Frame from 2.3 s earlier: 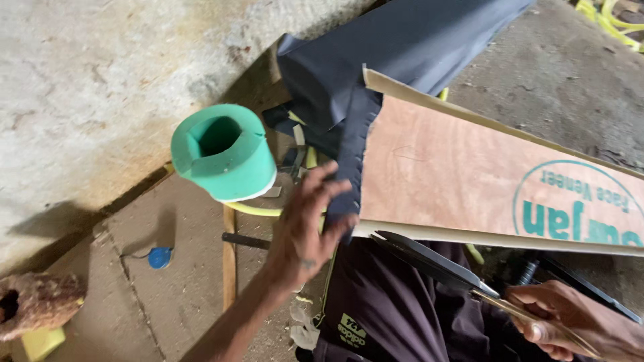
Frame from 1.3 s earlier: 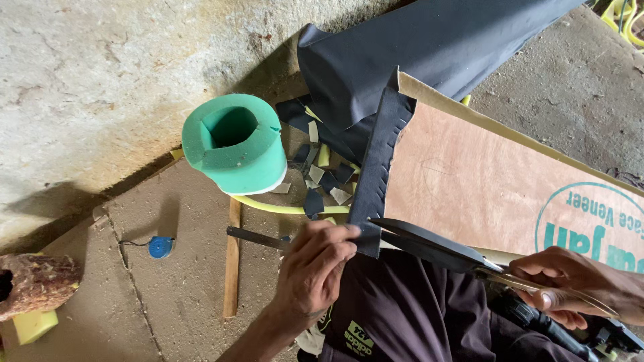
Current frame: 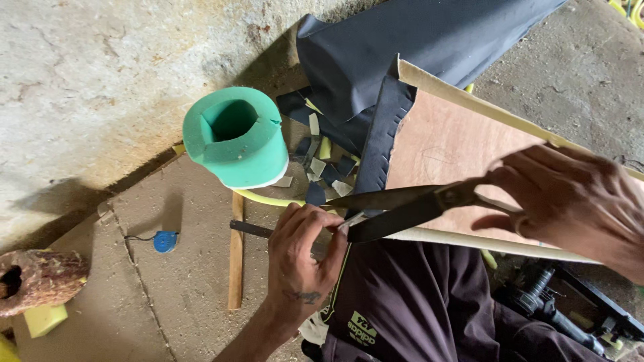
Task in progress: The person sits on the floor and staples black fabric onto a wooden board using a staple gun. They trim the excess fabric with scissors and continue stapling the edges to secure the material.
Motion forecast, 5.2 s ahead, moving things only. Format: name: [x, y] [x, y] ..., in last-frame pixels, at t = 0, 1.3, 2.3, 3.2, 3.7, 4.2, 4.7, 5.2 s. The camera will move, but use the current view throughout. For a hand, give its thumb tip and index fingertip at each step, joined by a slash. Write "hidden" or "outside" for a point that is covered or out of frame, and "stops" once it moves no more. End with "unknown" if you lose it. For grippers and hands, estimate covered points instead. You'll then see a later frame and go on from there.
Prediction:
wooden board covered in black fabric: [533, 186] [498, 195] outside [507, 190] [564, 270] [530, 239] [510, 223] [495, 219]
large scissors: [448, 196] outside outside outside [521, 253] [459, 215] [449, 248] [359, 287]
left hand: [343, 227]/[338, 224] [581, 142]/[546, 112] outside/[631, 134] [342, 115]/[333, 107] [332, 206]/[323, 179] [364, 151]/[351, 137] [349, 159]/[323, 159] [309, 157]/[294, 127]
right hand: [488, 224]/[504, 182] outside outside outside [529, 300]/[563, 274] [480, 255]/[494, 226] [469, 299]/[479, 276] [398, 296]/[379, 323]

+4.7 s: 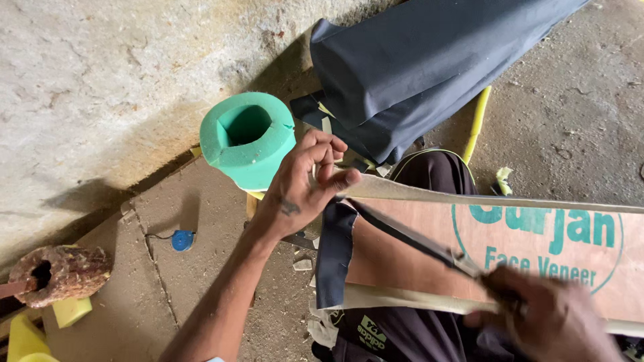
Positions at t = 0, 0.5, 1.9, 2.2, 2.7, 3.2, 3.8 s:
wooden board covered in black fabric: [518, 251] [502, 247] [503, 242] [506, 243] [499, 242] [489, 238] [470, 246]
large scissors: [461, 263] [366, 299] [504, 342] [464, 310] [458, 300] [456, 304] [446, 243]
small black fabric strip: hidden [314, 176] [277, 107] stops
left hand: [359, 177]/[334, 175] [320, 175]/[307, 145] [336, 286]/[323, 247] [335, 284]/[326, 276] [332, 285]/[324, 279] [320, 283]/[319, 278] [309, 276]/[303, 276]
right hand: [478, 317]/[490, 295] [404, 311]/[385, 335] [494, 333]/[504, 333] [492, 331]/[503, 327] [488, 333]/[524, 331] [485, 330]/[513, 328] [461, 272]/[488, 243]

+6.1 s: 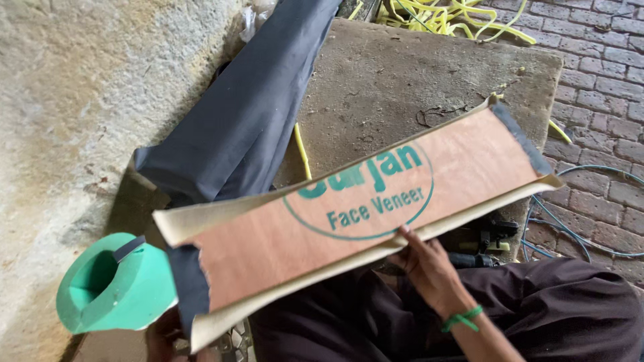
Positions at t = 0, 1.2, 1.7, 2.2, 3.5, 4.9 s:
wooden board covered in black fabric: [362, 206] [441, 133] stops
black pneumatic staple gun: [475, 251] [475, 251] [475, 251] [475, 251] [495, 162] [423, 158]
left hand: [188, 329]/[170, 330] [415, 171]/[420, 157] [411, 163]/[424, 159] [425, 172]/[421, 170] [436, 167]/[420, 148] [336, 172]/[341, 169]
right hand: [407, 229]/[399, 233] [457, 186]/[452, 173] [457, 183]/[453, 178] [460, 174]/[453, 168] [491, 175]/[508, 178] [419, 171]/[444, 168]

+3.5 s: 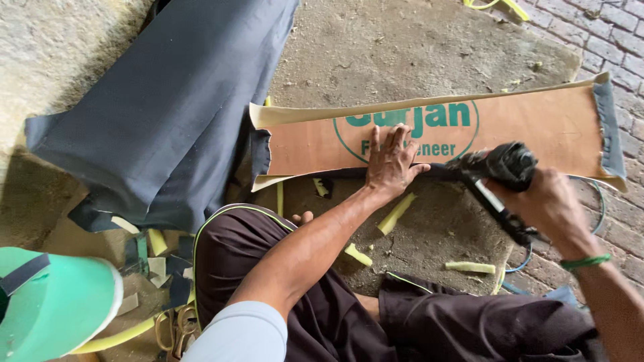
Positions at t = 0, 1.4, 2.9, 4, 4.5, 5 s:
wooden board covered in black fabric: [433, 136] [438, 134] [435, 138] [331, 125] [322, 125] [319, 133]
black pneumatic staple gun: [498, 179] [423, 169] [430, 174] [560, 214] [550, 203] [517, 187]
left hand: [428, 171]/[413, 145] [311, 165]/[317, 160] [329, 175]/[334, 121] [441, 177]/[449, 132] [451, 162]/[447, 151] [457, 163]/[461, 137]
right hand: [490, 190]/[505, 193] [412, 182]/[441, 179] [422, 184]/[445, 183] [536, 225]/[564, 232] [532, 212]/[552, 206] [503, 192]/[521, 194]

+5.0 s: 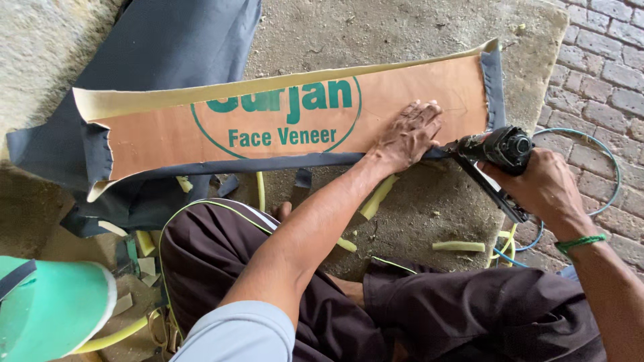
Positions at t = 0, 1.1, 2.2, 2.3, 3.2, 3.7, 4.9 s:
wooden board covered in black fabric: [297, 121] [312, 115] [244, 94] [232, 127] [307, 194] [314, 201] [334, 201]
black pneumatic staple gun: [498, 161] [438, 237] [434, 229] stops
left hand: [439, 142]/[441, 115] [252, 119]/[238, 105] [160, 126]/[99, 92] [167, 157]/[123, 137] [275, 161]/[265, 135] [326, 235]/[341, 182] [344, 224]/[339, 147]
right hand: [483, 168]/[504, 169] [424, 261]/[428, 228] outside/[462, 339] [453, 353]/[456, 322] [394, 272]/[392, 262] [397, 255]/[390, 243] [405, 111]/[379, 132]

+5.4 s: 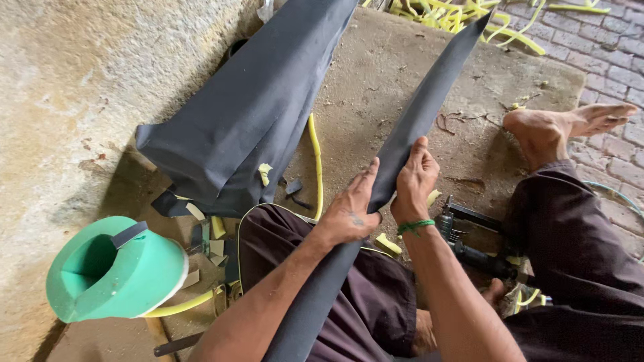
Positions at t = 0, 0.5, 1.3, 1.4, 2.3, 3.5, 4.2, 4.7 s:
wooden board covered in black fabric: [377, 191] [360, 175] [348, 192] [350, 190] [351, 187] [362, 191] [353, 195] [348, 193]
black pneumatic staple gun: [465, 238] [465, 238] [465, 238] [465, 238] [427, 137] [431, 217] stops
left hand: [374, 216]/[369, 155] [374, 122]/[376, 134] [367, 142]/[356, 112] [366, 143]/[356, 114] [365, 145]/[359, 104] [408, 147]/[392, 105] [404, 142]/[386, 107] [345, 152]/[354, 177]
right hand: [425, 139]/[408, 161] [394, 128]/[376, 150] [456, 248]/[463, 237] [468, 259]/[468, 244] [412, 151]/[419, 134] [377, 199]/[371, 217] [362, 189]/[364, 208] [350, 184]/[348, 209]

